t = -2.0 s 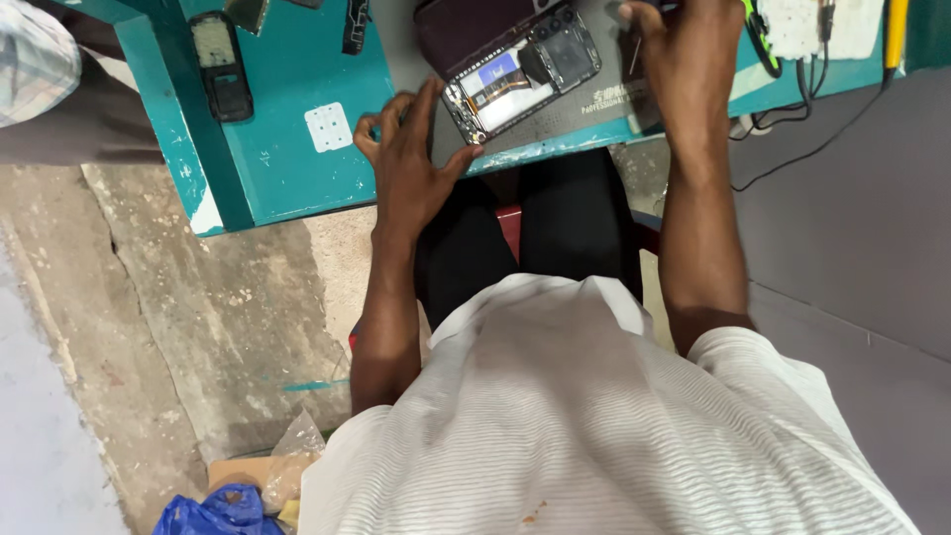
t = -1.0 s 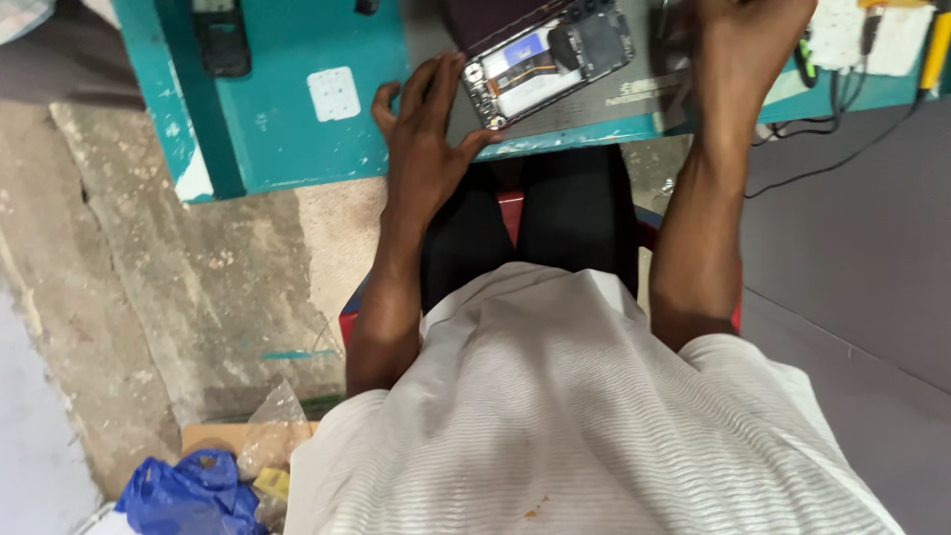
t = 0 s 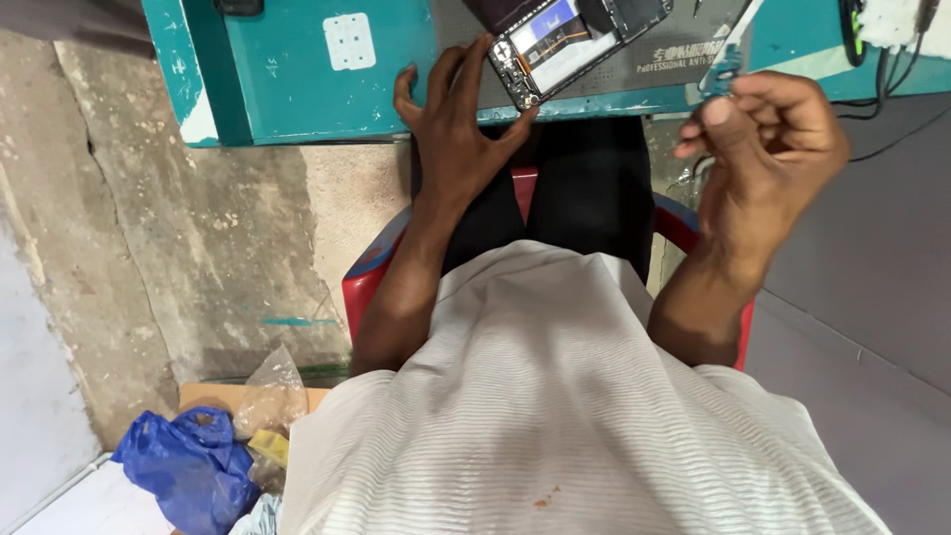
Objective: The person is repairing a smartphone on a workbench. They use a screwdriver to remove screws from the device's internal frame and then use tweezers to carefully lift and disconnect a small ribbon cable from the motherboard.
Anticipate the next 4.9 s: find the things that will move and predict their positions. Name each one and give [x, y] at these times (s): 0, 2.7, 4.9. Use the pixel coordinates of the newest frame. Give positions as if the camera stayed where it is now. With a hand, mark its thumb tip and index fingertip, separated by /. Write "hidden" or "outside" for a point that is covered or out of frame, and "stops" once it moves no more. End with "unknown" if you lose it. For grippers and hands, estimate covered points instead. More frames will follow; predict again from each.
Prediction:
small teal circuit board: [722, 71] [422, 170] [415, 181]
opened smartphone: [572, 33] [587, 12] [587, 12]
left hand: [532, 110]/[481, 41] [407, 153]/[416, 136] [401, 164]/[410, 146]

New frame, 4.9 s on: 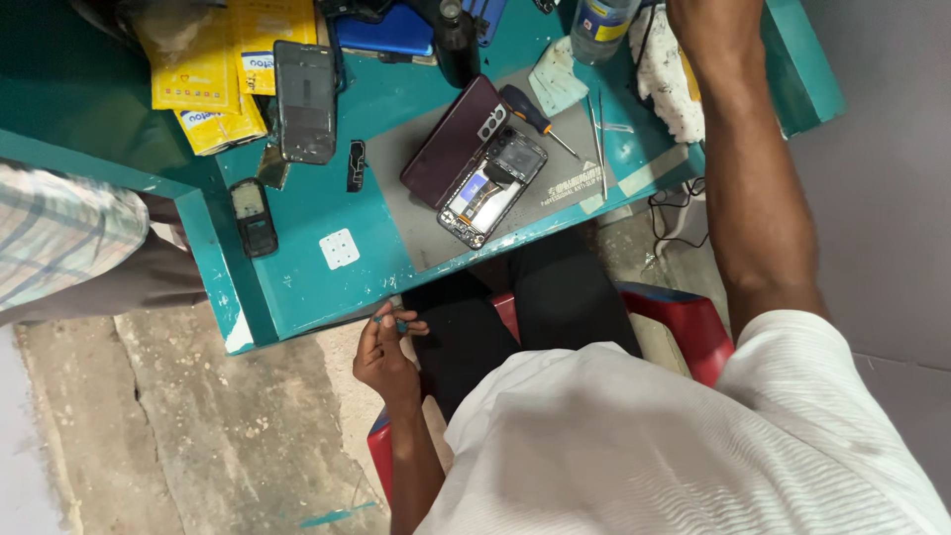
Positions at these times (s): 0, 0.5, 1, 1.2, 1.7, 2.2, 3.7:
small teal circuit board: [401, 327] [408, 323] [415, 295] hidden hidden hidden hidden
green and black toothbrush: hidden hidden hidden hidden [529, 199] [515, 178] hidden
opened smartphone: [492, 187] [492, 187] [492, 187] [492, 187] [460, 195] [462, 200] [477, 178]
left hand: [387, 317]/[392, 302] [394, 315]/[398, 300] [411, 288]/[415, 273] [437, 284]/[436, 275] [461, 268]/[456, 270] [457, 264]/[452, 271] [412, 216]/[420, 214]

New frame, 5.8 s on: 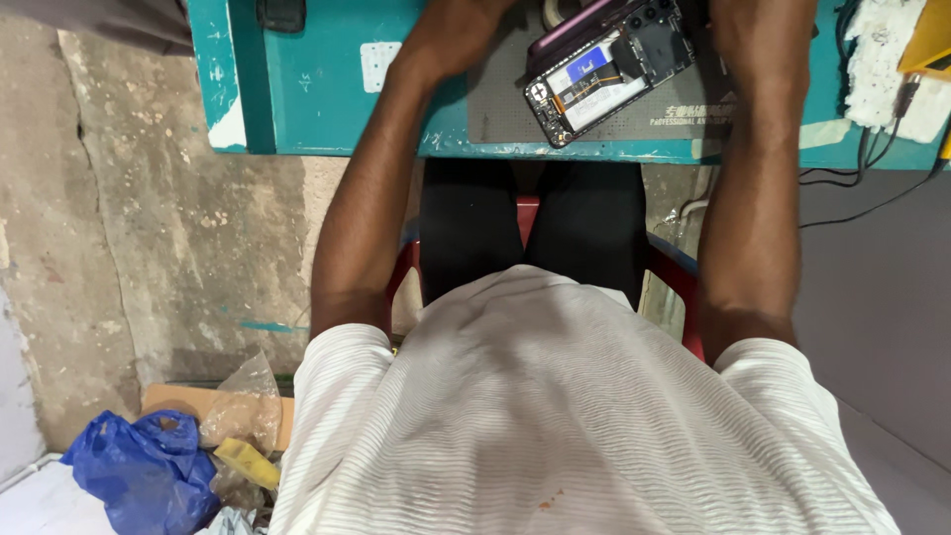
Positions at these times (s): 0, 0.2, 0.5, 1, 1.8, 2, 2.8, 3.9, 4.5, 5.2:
green and black toothbrush: hidden hidden hidden [588, 139] [624, 188] [641, 201] [640, 175] [644, 190] [648, 194] [641, 183]
opened smartphone: [608, 71] [608, 71] [608, 71] [589, 75] stops
left hand: outside/[513, 4] outside/[437, 8] [424, 44]/[443, 46] [521, 149]/[509, 151] [515, 142]/[509, 147] [512, 140]/[507, 145] [507, 134]/[508, 137] [507, 131]/[504, 137] [506, 130]/[503, 138] [510, 131]/[510, 130]

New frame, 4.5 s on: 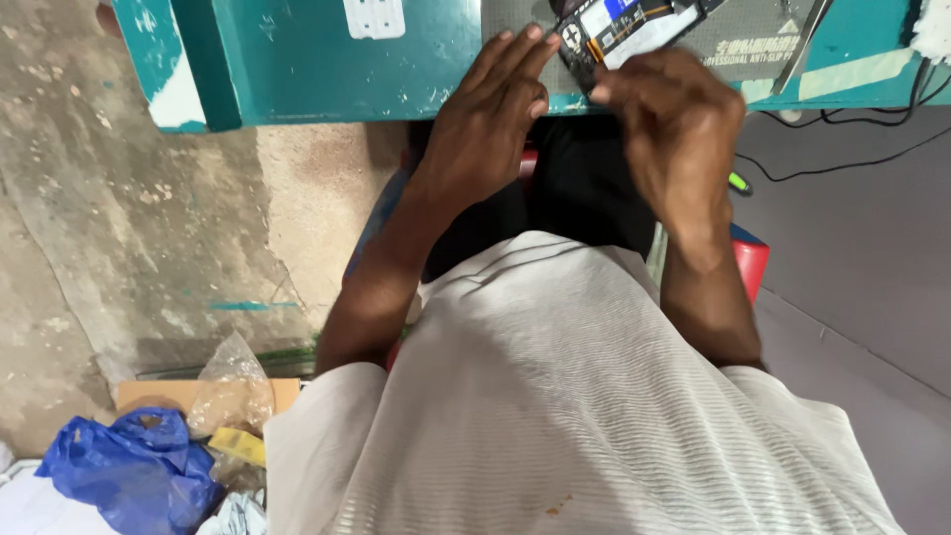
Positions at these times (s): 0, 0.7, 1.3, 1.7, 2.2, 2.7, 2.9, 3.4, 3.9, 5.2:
green and black toothbrush: [734, 180] [725, 166] [732, 173] [724, 174] [732, 180] [761, 56] [636, 76] [598, 90] [718, 76] [656, 94]
opened smartphone: [642, 18] [641, 19] [646, 22] [646, 20] [646, 24] [640, 31] [631, 32] [622, 30] [636, 32] [627, 32]
left hand: [541, 94]/[535, 103] [547, 96]/[543, 92] [546, 96]/[542, 99] [548, 98]/[543, 97] [548, 101]/[544, 102] [548, 99]/[542, 109] [547, 101]/[540, 108] [545, 99]/[540, 107] [537, 95]/[533, 105] [553, 113]/[541, 114]
right hand: [617, 85]/[601, 70] [618, 83]/[592, 76] [627, 84]/[602, 67] [625, 88]/[597, 75] [625, 84]/[612, 71] [649, 81]/[615, 83] [675, 74]/[630, 75] [666, 67]/[623, 74] [726, 83]/[736, 53] [656, 100]/[662, 71]

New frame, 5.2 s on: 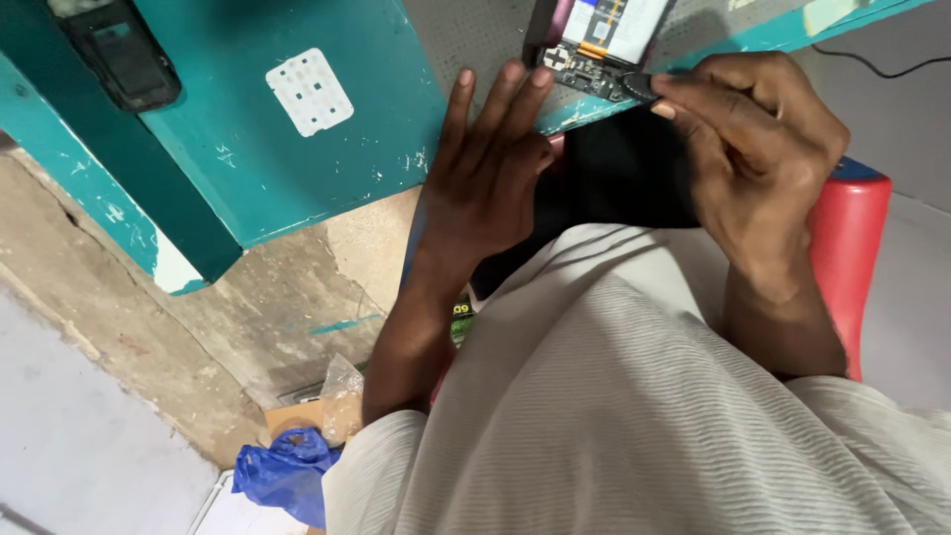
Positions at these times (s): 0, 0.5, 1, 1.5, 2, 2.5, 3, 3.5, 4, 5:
green and black toothbrush: [669, 98] [687, 99] [675, 89] [683, 105] [686, 109] [709, 97] [712, 135] [713, 148] [720, 121] [681, 146]
opened smartphone: [620, 21] [622, 13] [619, 4] [626, 3] [625, 1] [622, 1] [614, 5] [614, 10] [610, 17] [615, 2]
left hand: [552, 142]/[539, 144] [545, 129]/[535, 140] [543, 125]/[530, 137] [547, 125]/[534, 139] [548, 125]/[537, 135] [551, 126]/[536, 136] [555, 127]/[535, 140] [546, 122]/[537, 144] stops
right hand: [672, 99]/[669, 74] [647, 92]/[623, 76] [619, 75]/[604, 69] [627, 84]/[607, 76] [621, 91]/[605, 78] [642, 87]/[617, 72] [660, 112]/[634, 113] [662, 140]/[639, 125] [687, 116]/[654, 95] [664, 129]/[637, 115]

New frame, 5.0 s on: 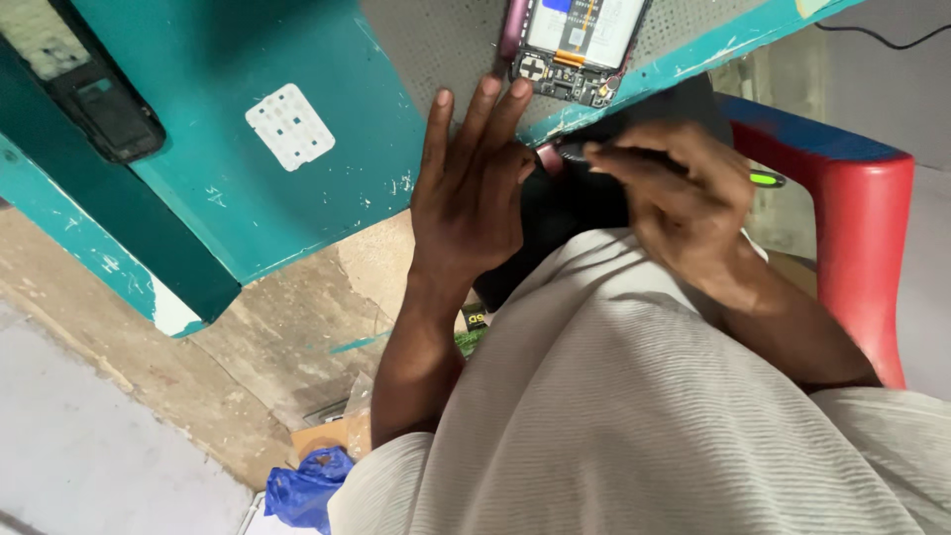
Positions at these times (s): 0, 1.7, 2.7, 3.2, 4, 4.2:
small teal circuit board: hidden [519, 172] [566, 181] [578, 226] [577, 165] [560, 165]
opened smartphone: [585, 24] [567, 54] stops
left hand: [522, 144]/[517, 168] [507, 187]/[524, 133] [536, 196]/[552, 162] [576, 217]/[581, 198] [551, 182]/[542, 147] [535, 180]/[523, 149]
right hand: [648, 144]/[617, 135] outside [592, 195]/[597, 153] [599, 214]/[597, 184] [590, 178]/[600, 146] [587, 161]/[601, 118]

